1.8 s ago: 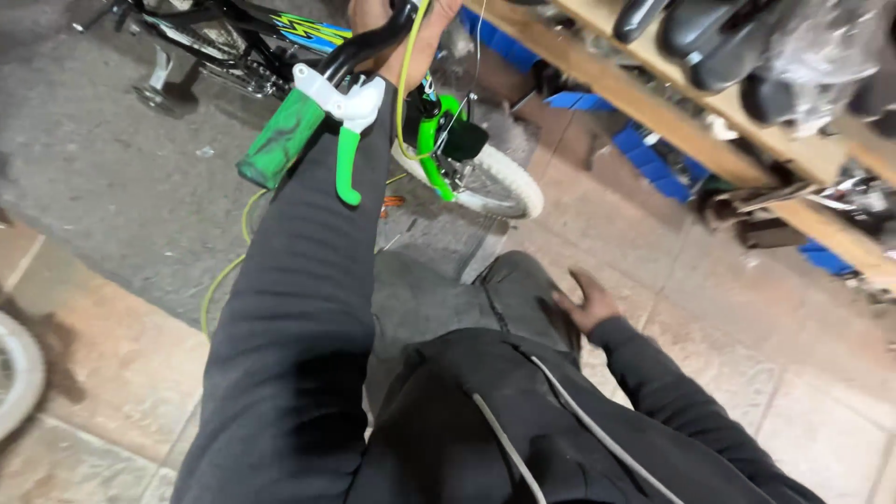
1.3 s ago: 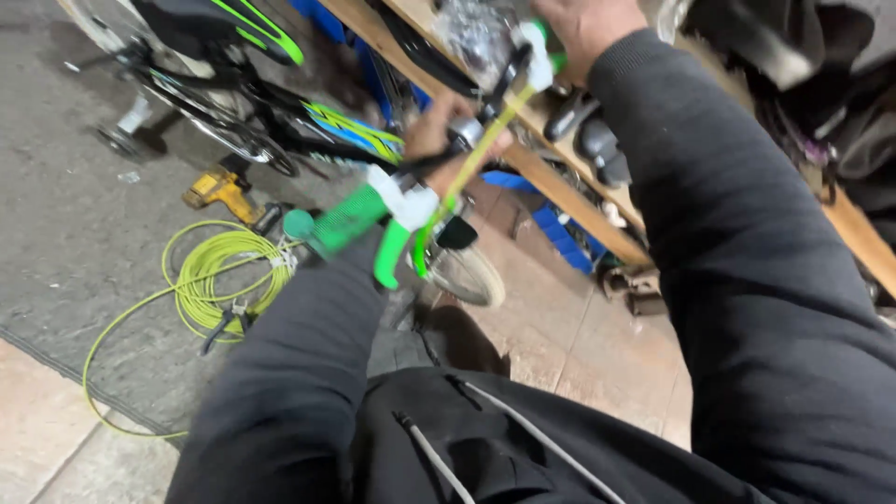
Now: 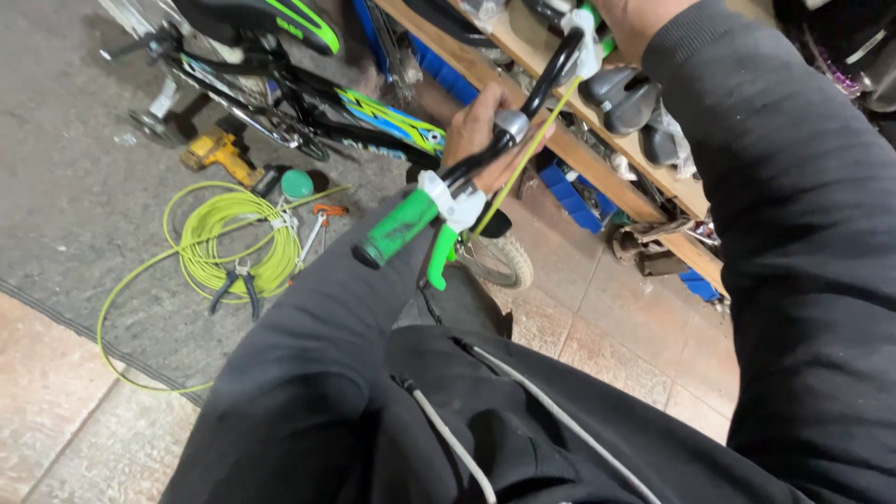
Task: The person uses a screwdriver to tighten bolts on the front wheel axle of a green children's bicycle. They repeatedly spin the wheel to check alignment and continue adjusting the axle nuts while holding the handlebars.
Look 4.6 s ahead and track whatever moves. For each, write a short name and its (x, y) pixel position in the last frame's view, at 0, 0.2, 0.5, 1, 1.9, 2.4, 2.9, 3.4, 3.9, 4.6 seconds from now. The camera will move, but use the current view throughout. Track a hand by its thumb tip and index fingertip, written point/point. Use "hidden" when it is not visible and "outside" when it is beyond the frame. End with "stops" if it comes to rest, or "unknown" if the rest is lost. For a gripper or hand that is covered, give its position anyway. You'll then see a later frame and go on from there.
green and black children's bicycle: (413, 140) (413, 150) (410, 122) (382, 77) (397, 63) (354, 61) (341, 103) (334, 106) (319, 100) (315, 121)
screwdriver with black and orange handle: hidden hidden hidden hidden hidden hidden hidden hidden (346, 282) (462, 175)
left hand: (551, 126)/(507, 115) (550, 144)/(505, 124) (553, 107)/(508, 90) (479, 47)/(437, 33) outside (394, 2)/outside (302, 237)/(288, 229) (325, 275)/(318, 273) (364, 293)/(367, 263) (428, 172)/(438, 177)

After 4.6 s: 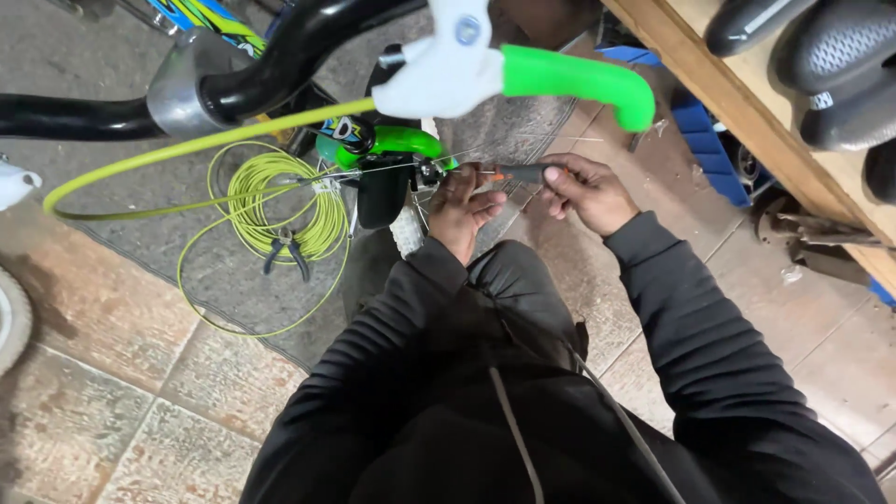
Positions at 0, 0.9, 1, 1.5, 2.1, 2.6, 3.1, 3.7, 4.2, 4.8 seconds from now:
green and black children's bicycle: (308, 105) (321, 121) (323, 112) (328, 114) (346, 112) (354, 116) (358, 112) (364, 105) (366, 103) (365, 112)
screwdriver with black and orange handle: (512, 174) (509, 177) (508, 173) (502, 192) (507, 177) (492, 199) (502, 185) (504, 202) (491, 184) (494, 183)
left hand: (462, 170)/(479, 171) (451, 192)/(447, 182) (444, 186)/(442, 178) (455, 181)/(452, 181) (449, 181)/(451, 190) (450, 183)/(422, 170) (450, 183)/(424, 169) stops
right hand: (552, 172)/(538, 169) (540, 151)/(535, 191) (539, 152)/(534, 192) (518, 210)/(523, 188) (548, 148)/(509, 189) (501, 217)/(497, 191) (508, 195)/(504, 188) (509, 192)/(497, 215) (489, 199)/(493, 175) (496, 201)/(498, 185)

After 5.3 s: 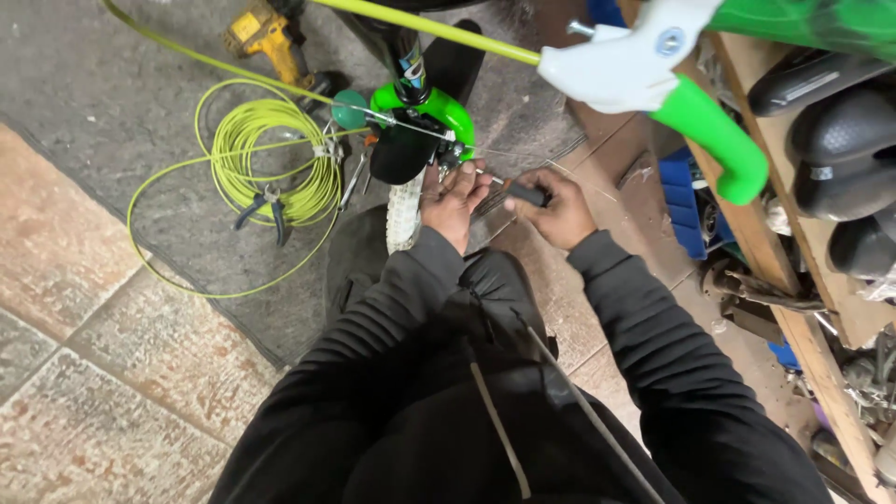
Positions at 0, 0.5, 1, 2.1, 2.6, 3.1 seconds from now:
green and black children's bicycle: (402, 59) (393, 58) (393, 68) hidden hidden outside
screwdriver with black and orange handle: (512, 186) (516, 189) (510, 179) (521, 313) (517, 301) (496, 281)
left hand: (470, 166)/(451, 147) (476, 171)/(463, 165) (489, 185)/(431, 155) unknown
right hand: (514, 196)/(523, 177) (515, 180)/(502, 193) (505, 197)/(510, 170) (513, 321)/(521, 308) (506, 314)/(515, 300) (479, 284)/(488, 268)

